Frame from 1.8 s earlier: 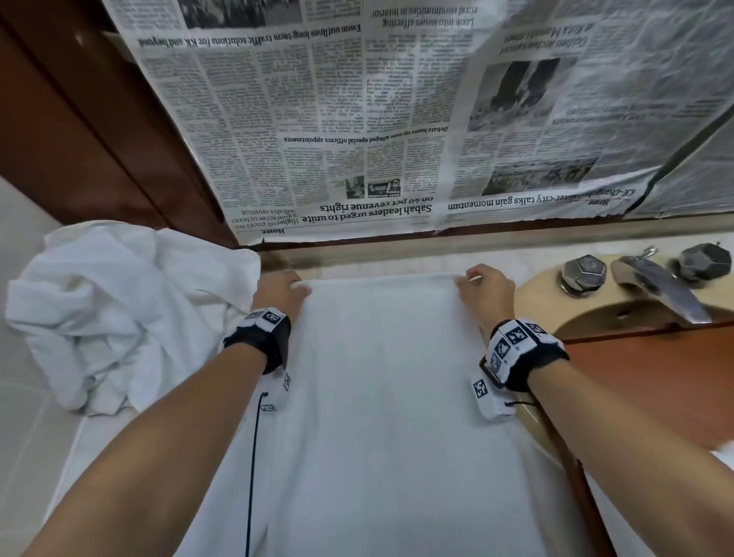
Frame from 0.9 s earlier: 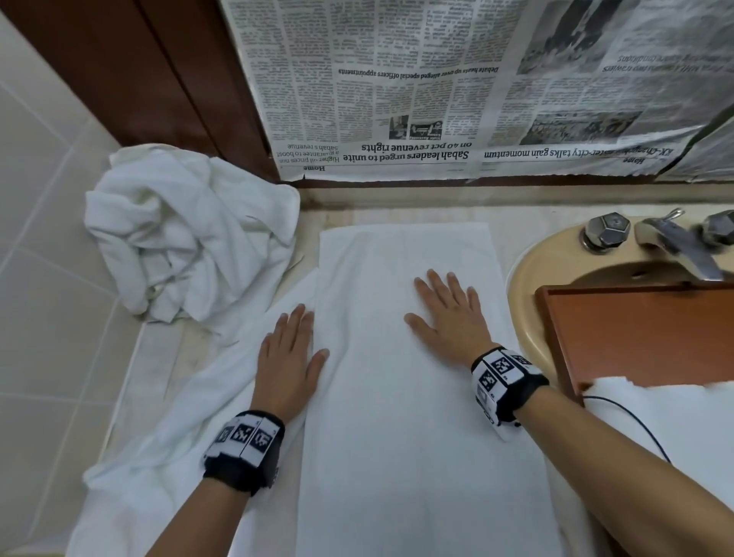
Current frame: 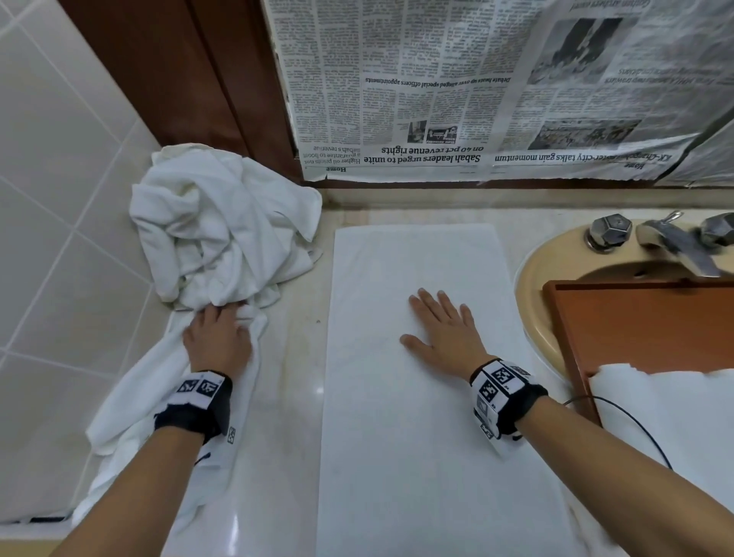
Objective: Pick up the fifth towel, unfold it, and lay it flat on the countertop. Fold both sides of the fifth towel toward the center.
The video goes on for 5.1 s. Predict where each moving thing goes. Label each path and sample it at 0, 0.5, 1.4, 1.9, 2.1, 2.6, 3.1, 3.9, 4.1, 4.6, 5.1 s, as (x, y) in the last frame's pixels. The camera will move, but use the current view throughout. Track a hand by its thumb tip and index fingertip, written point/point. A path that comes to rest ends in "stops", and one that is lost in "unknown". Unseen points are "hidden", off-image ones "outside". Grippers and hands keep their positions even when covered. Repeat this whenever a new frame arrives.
white hand towel: (424, 390) (420, 380) (424, 371) (428, 370) (444, 372) (407, 367) (380, 367) (386, 372) (386, 370) (408, 368) (396, 376)
loose rumpled white towel: (143, 408) (178, 377) stops
left hand: (239, 339)/(237, 317) (364, 282)/(360, 267) (483, 231)/(489, 230) (482, 190)/(486, 183) (487, 193)/(483, 192) (402, 219)/(397, 207) (348, 227)/(352, 219) (346, 248)/(343, 237) (354, 275)/(346, 260) (390, 259)/(376, 247) (381, 291)/(376, 299)
right hand: (404, 333)/(414, 294) (495, 272)/(503, 256) (501, 266)/(505, 259) (522, 256)/(528, 267) (519, 254)/(530, 266) (440, 272)/(452, 277) (377, 281)/(375, 278) (401, 321)/(410, 312) (407, 331)/(414, 304) (445, 336)/(460, 322) (411, 400)/(419, 408)

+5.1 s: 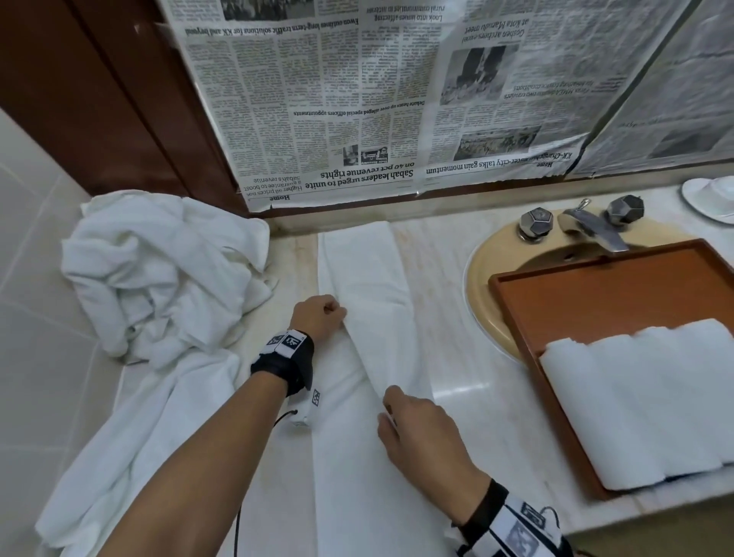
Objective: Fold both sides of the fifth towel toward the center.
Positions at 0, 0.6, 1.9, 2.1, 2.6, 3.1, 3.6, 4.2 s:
white hand towel: (369, 390) (351, 397) (356, 355) (356, 354) (354, 359) (355, 364) (357, 383) (368, 393)
left hand: (340, 309)/(337, 318) (307, 316)/(305, 315) (316, 261)/(318, 262) (313, 264)/(311, 264) (340, 278)/(339, 257) (338, 322)/(331, 295) (339, 363)/(332, 332) (352, 386)/(346, 354)
right hand: (381, 410)/(389, 416) (299, 478)/(302, 447) (360, 301)/(358, 282) (361, 301)/(357, 283) (359, 290)/(362, 266) (369, 324)/(370, 296) (370, 374)/(372, 354) (386, 409)/(386, 372)

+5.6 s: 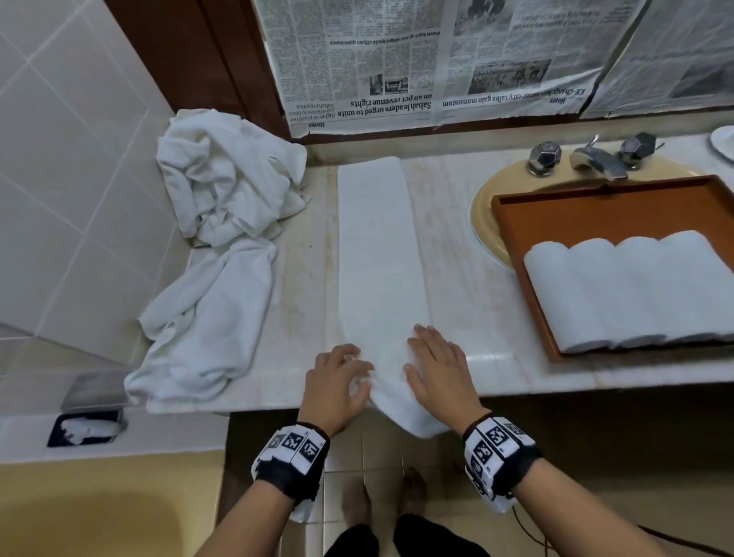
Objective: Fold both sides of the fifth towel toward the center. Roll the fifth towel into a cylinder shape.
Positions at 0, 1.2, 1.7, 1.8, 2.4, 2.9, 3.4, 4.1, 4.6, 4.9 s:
white hand towel: (382, 293) (371, 297) (375, 298) (375, 296) (377, 290) (380, 285) (382, 286) (377, 272) (376, 260) (379, 254)
left hand: (370, 383)/(372, 371) (339, 392)/(343, 381) (332, 395)/(341, 366) (340, 385)/(344, 347) (367, 349)/(362, 319) (372, 347)/(367, 318) (352, 357)/(345, 327) (361, 265)/(355, 244) (358, 283)/(357, 265) (369, 283)/(361, 259)
right hand: (410, 366)/(411, 347) (382, 386)/(387, 357) (379, 376)/(387, 342) (378, 373)/(385, 342) (384, 359)/(390, 335) (400, 350)/(404, 321) (424, 357)/(424, 327) (389, 262)/(395, 243) (393, 293)/(396, 274) (395, 277)/(398, 256)

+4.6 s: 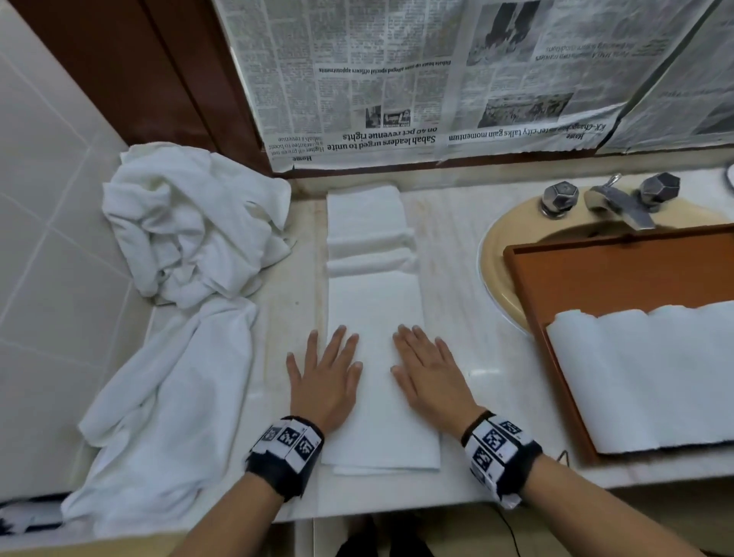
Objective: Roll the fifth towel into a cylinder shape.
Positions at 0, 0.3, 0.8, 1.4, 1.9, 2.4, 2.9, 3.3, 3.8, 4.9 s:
left hand: (357, 364)/(354, 333) (368, 355)/(358, 323) (369, 451)/(366, 416) (366, 449)/(364, 437) (359, 407)/(352, 416) (348, 414)/(353, 399) (377, 431)/(374, 419) (371, 416)/(367, 408) (372, 423)/(369, 413) (380, 434)/(372, 417)
right hand: (397, 369)/(398, 340) (399, 352)/(400, 317) (414, 465)/(413, 443) (425, 447)/(426, 445) (415, 405)/(421, 406) (413, 449)/(409, 442) (406, 417)/(402, 409) (407, 433)/(403, 424) (405, 418)/(408, 410) (412, 443)/(407, 428)

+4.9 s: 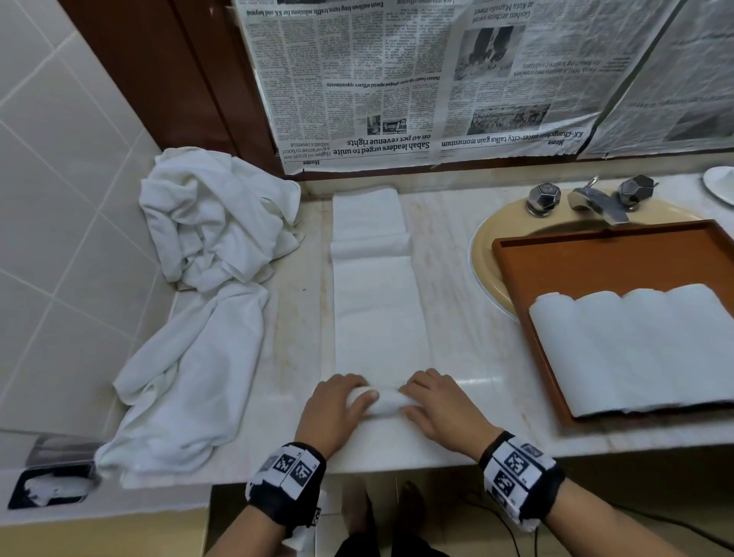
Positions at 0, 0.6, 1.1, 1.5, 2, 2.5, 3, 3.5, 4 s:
left hand: (376, 395)/(369, 387) (370, 392)/(362, 387) (382, 401)/(374, 387) (363, 370)/(363, 370) (377, 391)/(371, 374) (373, 370)/(370, 357) (374, 381)/(371, 371) (378, 385)/(369, 362) (381, 389)/(369, 355)
right hand: (405, 406)/(401, 396) (412, 391)/(401, 384) (404, 388)/(398, 384) (399, 402)/(405, 381) (398, 381)/(401, 369) (398, 377)/(395, 358) (402, 401)/(401, 376) (402, 362)/(398, 359) (390, 376)/(396, 356)

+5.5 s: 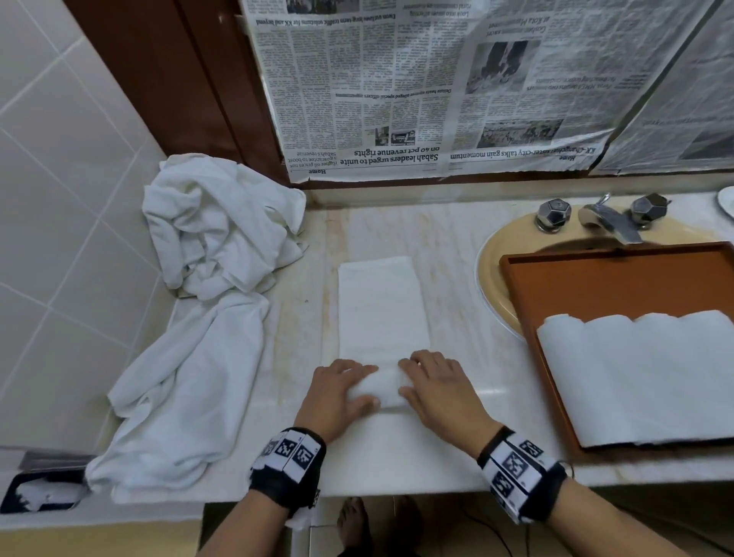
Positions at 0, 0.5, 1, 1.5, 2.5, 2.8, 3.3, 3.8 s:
white hand towel: (382, 341) (390, 356) (384, 355) (380, 360) (386, 368) (386, 369) (381, 367) (388, 377)
left hand: (379, 399)/(375, 367) (386, 408)/(378, 371) (386, 402)/(369, 362) (386, 405)/(362, 373) (382, 399)/(373, 355) (382, 384)/(380, 355) (379, 375)/(369, 346) (376, 365)/(358, 333)
right hand: (401, 399)/(406, 374) (401, 396)/(406, 390) (406, 408)/(397, 369) (404, 416)/(398, 374) (396, 389)/(399, 361) (405, 415)/(409, 363) (403, 392)/(405, 346) (395, 397)/(408, 364)

